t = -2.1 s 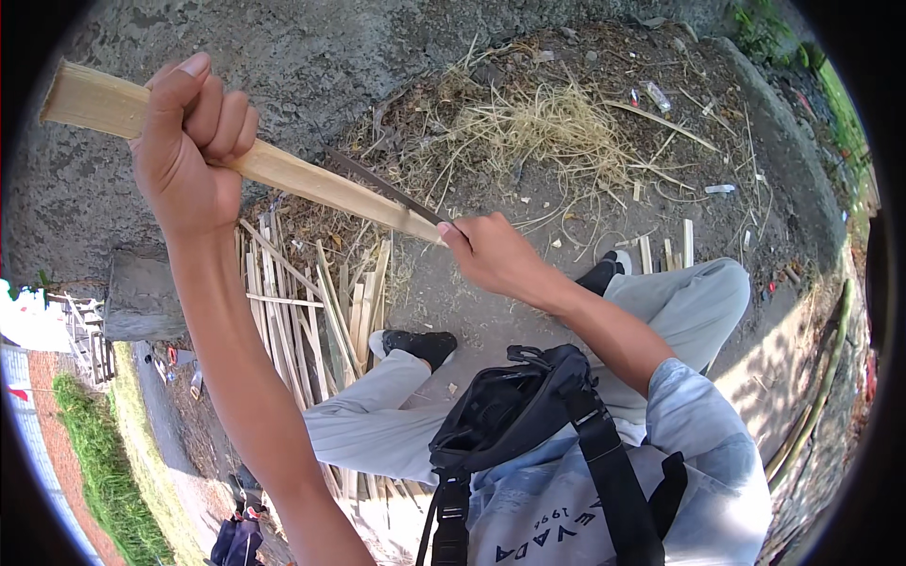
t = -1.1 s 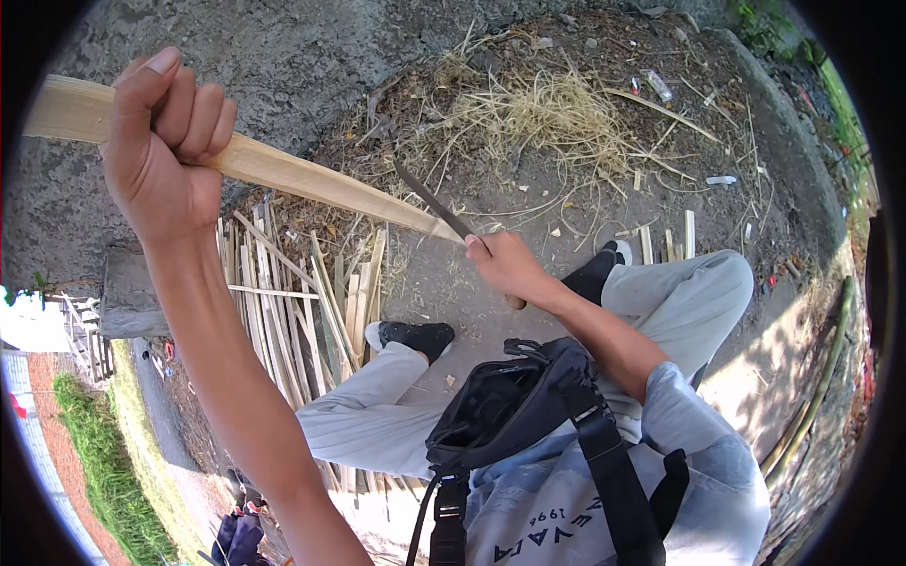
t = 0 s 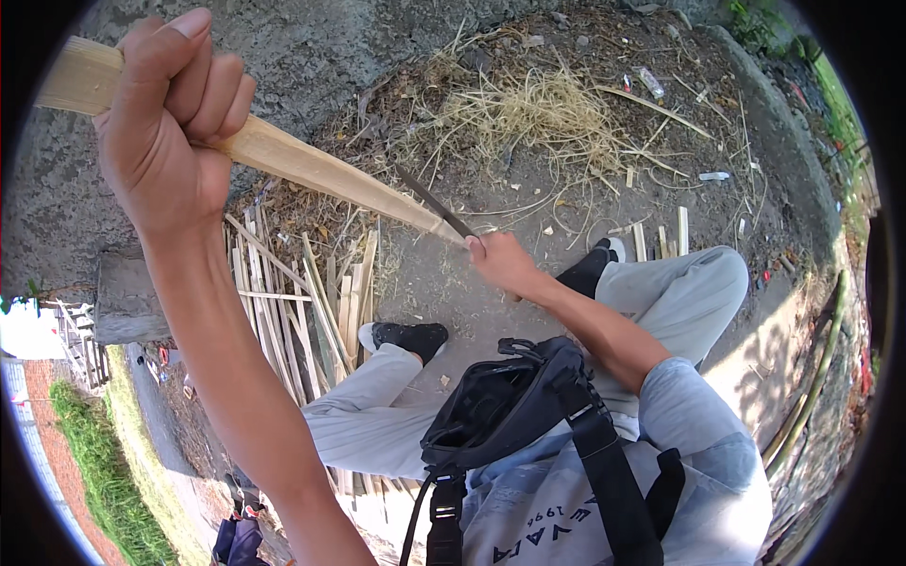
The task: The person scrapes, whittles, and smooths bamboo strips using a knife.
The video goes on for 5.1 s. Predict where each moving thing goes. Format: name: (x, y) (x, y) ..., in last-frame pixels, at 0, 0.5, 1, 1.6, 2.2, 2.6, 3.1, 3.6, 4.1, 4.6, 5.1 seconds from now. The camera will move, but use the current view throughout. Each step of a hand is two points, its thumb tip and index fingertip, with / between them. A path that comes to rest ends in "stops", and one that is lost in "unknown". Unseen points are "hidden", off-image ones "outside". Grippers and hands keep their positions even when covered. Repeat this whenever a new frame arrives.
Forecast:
bamboo strip with green skin: (319, 170) (337, 178) (362, 185) (340, 184) (293, 186) (297, 177) (297, 174) (299, 177) (291, 159) (306, 138) (330, 169)
long knife with wooden handle: (453, 221) (437, 212) (427, 210) (476, 243) (480, 247) (444, 241) (446, 243) (451, 240) (466, 236) (432, 183) (433, 207)
left hand: (193, 22)/(146, 103) (168, 42)/(125, 125) (147, 79)/(110, 158) (151, 85)/(120, 157) (139, 85)/(117, 156) (152, 57)/(121, 130) (146, 61)/(120, 129) (144, 63)/(121, 126) (152, 52)/(154, 80) (122, 54)/(143, 68) (62, 107)/(114, 157)
right hand: (471, 235)/(483, 254) (463, 235)/(472, 252) (453, 241)/(459, 254) (484, 268)/(495, 270) (492, 273)/(503, 275) (472, 272)/(474, 257) (465, 264)/(471, 267) (474, 259)/(481, 274) (480, 250)/(492, 270) (471, 209)/(479, 235) (471, 239)/(480, 261)

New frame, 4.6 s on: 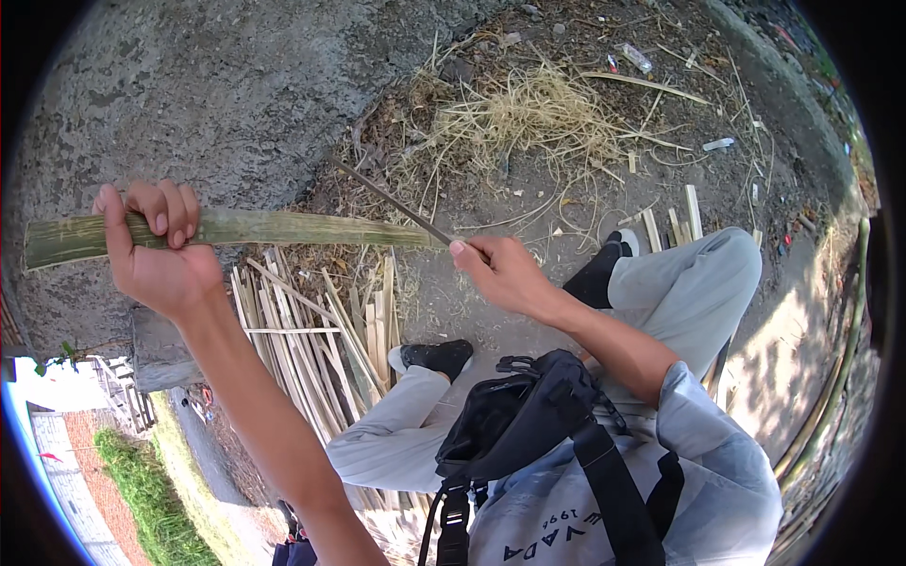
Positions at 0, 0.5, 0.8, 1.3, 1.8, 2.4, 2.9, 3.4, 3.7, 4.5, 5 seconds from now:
bamboo strip with green skin: (276, 226) (299, 254) (291, 247) (307, 260) (307, 269) (293, 286) (286, 301) (291, 288) (283, 295) (311, 275) (306, 289)
long knife with wooden handle: (419, 221) (431, 237) (465, 250) (423, 253) (464, 261) (445, 282) (429, 260) (436, 275) (424, 278) (460, 263) (439, 276)
left hand: (103, 197)/(125, 204) (71, 265)/(125, 284) (89, 224)/(138, 258) (85, 251)/(126, 281) (102, 270)/(136, 296) (105, 299)/(137, 326) (103, 321)/(145, 356) (97, 292)/(139, 335) (93, 300)/(139, 340) (92, 278)/(144, 318) (98, 314)/(144, 346)
right hand: (458, 241)/(474, 261) (471, 263)/(485, 281) (485, 270)/(500, 287) (458, 280)/(470, 291) (469, 281)/(478, 293) (458, 296)/(465, 303) (452, 274)/(465, 285) (452, 294)/(459, 306) (443, 293)/(455, 306) (464, 280)/(468, 294) (457, 294)/(470, 308)

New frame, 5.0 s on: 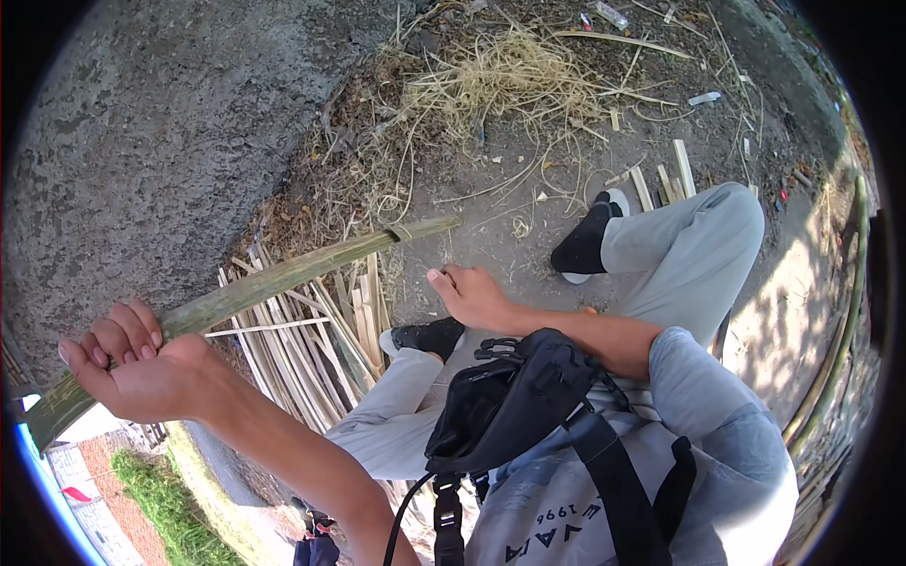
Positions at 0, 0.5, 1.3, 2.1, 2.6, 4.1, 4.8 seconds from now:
bamboo strip with green skin: (262, 284) (232, 287) (120, 225) (148, 223) (158, 219) (141, 195) (156, 262)
long knife with wooden handle: (419, 256) (390, 253) (314, 186) (132, 195) (131, 189) (122, 153) (178, 212)
right hand: (440, 273)/(455, 287) (423, 281)/(440, 296) (375, 211)/(420, 249) (147, 175)/(224, 244) (158, 179)/(245, 249) (173, 160)/(254, 250) (201, 186)/(297, 257)

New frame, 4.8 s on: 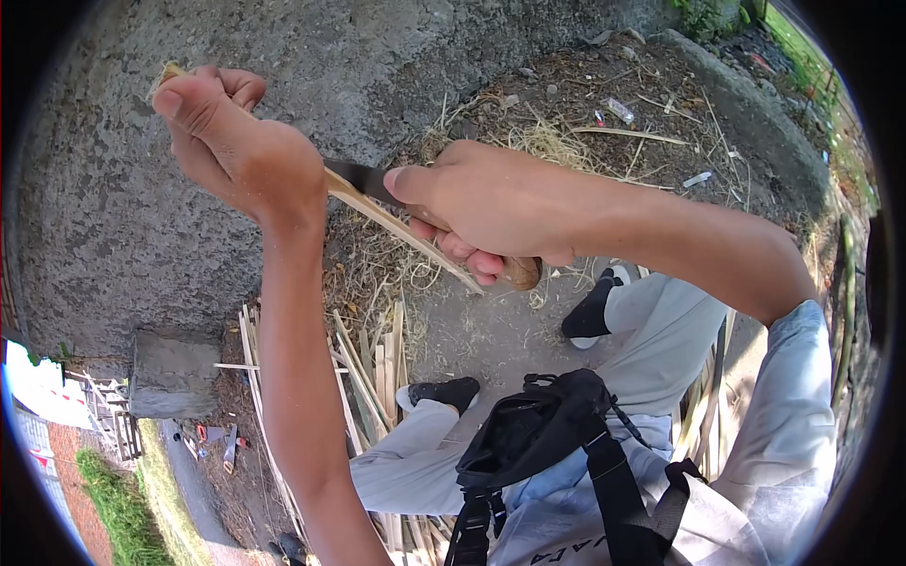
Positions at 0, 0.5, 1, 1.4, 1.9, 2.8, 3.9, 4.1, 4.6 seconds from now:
bamboo strip with green skin: (354, 200) (343, 201) (343, 192) (313, 165) (319, 162) (328, 175) (308, 240) (299, 267) (321, 283)
long knife with wooden handle: (368, 180) (366, 194) (352, 176) (324, 122) (328, 138) (393, 191) (545, 220) (569, 235) (532, 273)
left hand: (151, 90)/(234, 93) (131, 132)/(210, 110) (126, 127)/(207, 114) (122, 124)/(206, 91) (150, 107)/(227, 89) (134, 126)/(228, 95) (129, 189)/(164, 181) (112, 230)/(137, 225) (83, 274)/(131, 254)
right hand: (393, 170)/(441, 227) (388, 201)/(435, 255) (379, 179)/(422, 225) (365, 120)/(395, 179) (394, 192)/(423, 238) (395, 187)/(444, 255) (562, 248)/(583, 281) (593, 274)/(611, 274) (546, 287)/(560, 296)

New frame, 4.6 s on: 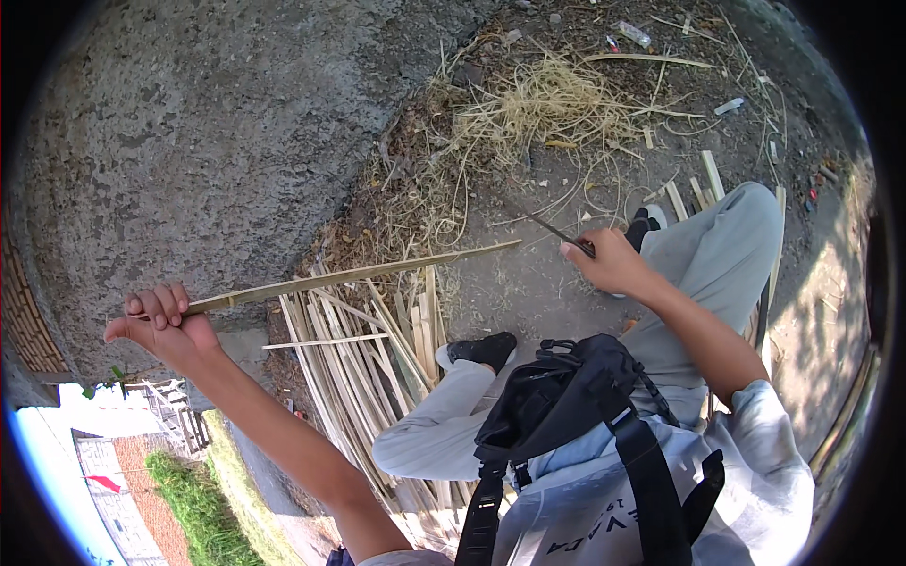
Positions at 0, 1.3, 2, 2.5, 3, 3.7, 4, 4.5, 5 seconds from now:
bamboo strip with green skin: (319, 280) (354, 295) (348, 292) (348, 300) (348, 306) (357, 298) (354, 298) (352, 308) (351, 306)
long knife with wooden handle: (552, 229) (446, 271) (479, 268) (456, 273) (450, 283) (527, 253) (492, 257) (482, 271) (531, 253)
left hand: (104, 336)/(138, 304) (113, 369)/(148, 350) (122, 378)/(154, 360) (128, 377)/(157, 362) (135, 386)/(165, 374) (128, 369)/(158, 360) (131, 368)/(160, 363) (134, 389)/(163, 377) (143, 381)/(170, 369)
right hand: (567, 245)/(586, 252) (475, 275)/(490, 291) (502, 277)/(512, 289) (479, 278)/(504, 295) (473, 285)/(492, 302) (532, 268)/(542, 279) (508, 259)/(524, 278) (499, 276)/(516, 289) (540, 259)/(552, 285)

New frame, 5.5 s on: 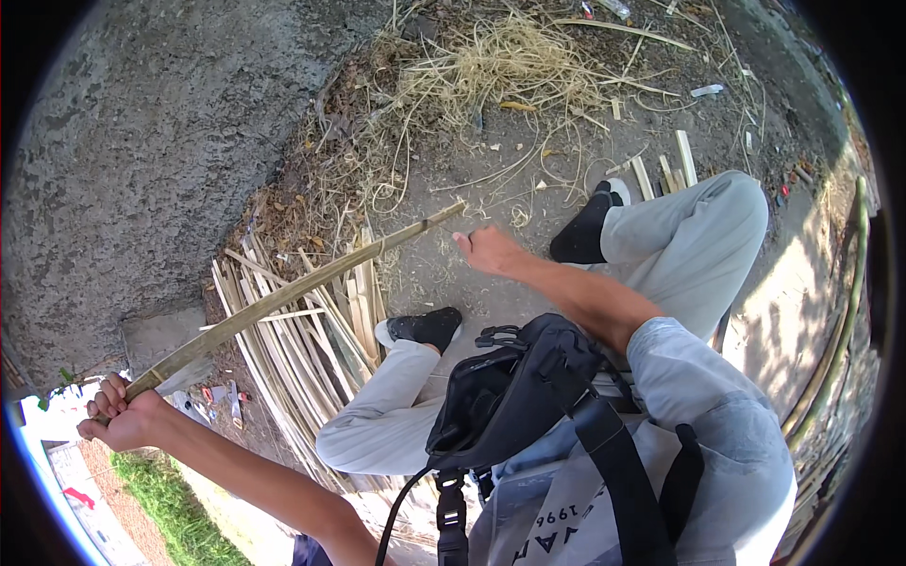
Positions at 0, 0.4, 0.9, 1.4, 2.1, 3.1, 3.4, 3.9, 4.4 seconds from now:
bamboo strip with green skin: (279, 297) (282, 299) (282, 300) (288, 305) (281, 307) (308, 345) (351, 356) (356, 356) (364, 359)
long knife with wooden handle: (443, 231) (478, 225) (450, 230) (476, 223) (471, 228) (451, 225) (428, 285) (450, 266) (450, 253)
left hand: (76, 424)/(97, 407) (77, 420)/(97, 411) (73, 427)/(96, 415) (82, 431)/(106, 413) (86, 430)/(106, 423) (128, 502)/(140, 486) (166, 519)/(182, 507) (186, 530)/(202, 514) (193, 533)/(209, 518)
right hand: (462, 235)/(480, 250) (485, 243)/(503, 258) (473, 232)/(494, 247) (491, 230)/(508, 247) (493, 234)/(512, 252) (463, 234)/(483, 251) (443, 282)/(462, 293) (461, 268)/(480, 279) (462, 256)/(483, 272)

